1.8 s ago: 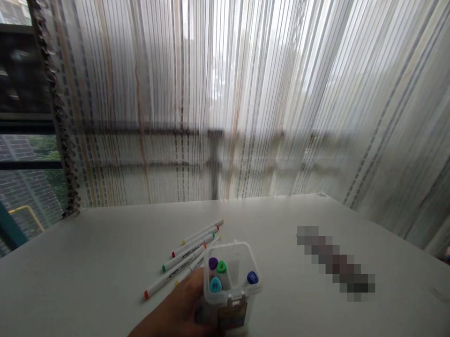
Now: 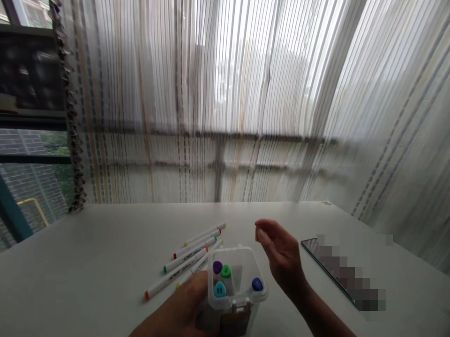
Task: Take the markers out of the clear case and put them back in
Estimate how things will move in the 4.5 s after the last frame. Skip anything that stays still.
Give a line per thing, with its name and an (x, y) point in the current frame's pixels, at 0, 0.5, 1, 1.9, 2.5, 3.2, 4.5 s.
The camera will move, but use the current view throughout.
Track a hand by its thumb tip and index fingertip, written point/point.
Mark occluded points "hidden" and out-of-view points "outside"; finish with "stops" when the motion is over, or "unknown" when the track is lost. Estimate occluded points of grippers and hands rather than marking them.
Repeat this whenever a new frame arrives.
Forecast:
left hand: outside/(234, 282) (233, 323)/(238, 277) (228, 325)/(233, 282) (237, 329)/(243, 285) (233, 331)/(242, 289) (224, 336)/(234, 295) (226, 336)/(239, 293)
right hand: (258, 235)/(254, 231) (238, 253)/(239, 268) unknown

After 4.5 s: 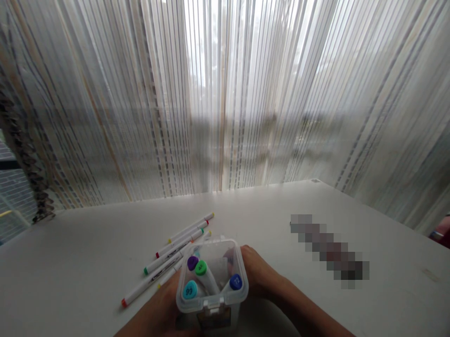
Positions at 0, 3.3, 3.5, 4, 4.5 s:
left hand: (207, 333)/(222, 285) (193, 295)/(197, 297) (191, 295)/(196, 291) (196, 292)/(201, 285) (203, 281)/(200, 281)

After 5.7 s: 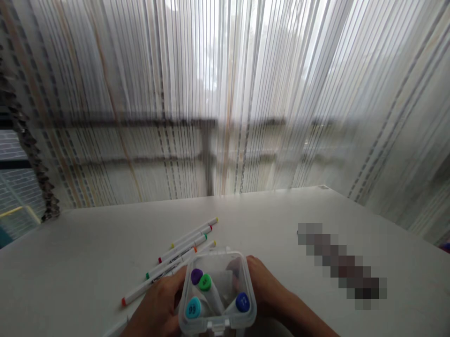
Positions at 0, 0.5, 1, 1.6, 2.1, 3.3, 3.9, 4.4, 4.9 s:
left hand: (206, 296)/(208, 294) (203, 296)/(200, 296) (205, 296)/(209, 292) (205, 297)/(210, 291) (205, 297)/(208, 293) (205, 297)/(205, 309) (204, 296)/(203, 307) (205, 297)/(205, 305) (205, 297)/(208, 301)

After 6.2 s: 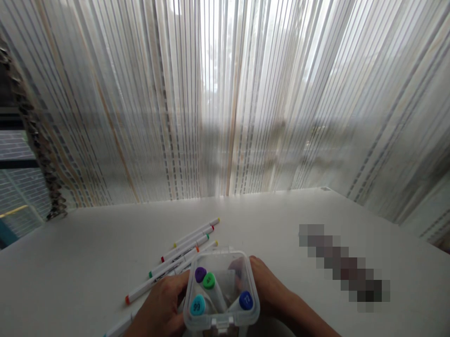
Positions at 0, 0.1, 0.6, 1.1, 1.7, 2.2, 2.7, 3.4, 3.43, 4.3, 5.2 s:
right hand: (234, 276)/(231, 289) (234, 276)/(232, 288) (235, 277)/(231, 288) (235, 277)/(231, 289) (235, 277)/(232, 289) (235, 277)/(233, 289) (235, 277)/(232, 288) (235, 276)/(232, 288) (235, 276)/(232, 288) (241, 273)/(242, 282) (244, 277)/(237, 282)

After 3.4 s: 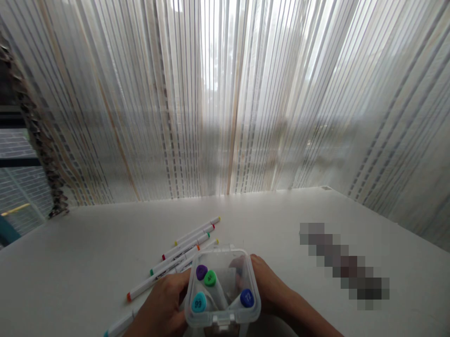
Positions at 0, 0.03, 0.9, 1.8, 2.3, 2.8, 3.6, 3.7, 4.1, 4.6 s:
right hand: (236, 274)/(232, 286) (236, 274)/(232, 286) (241, 271)/(242, 280) (244, 275)/(238, 280) (244, 277)/(239, 282) (244, 277)/(237, 282) (244, 278)/(240, 284) (244, 278)/(239, 284) (244, 277)/(237, 283) (243, 276)/(234, 282)

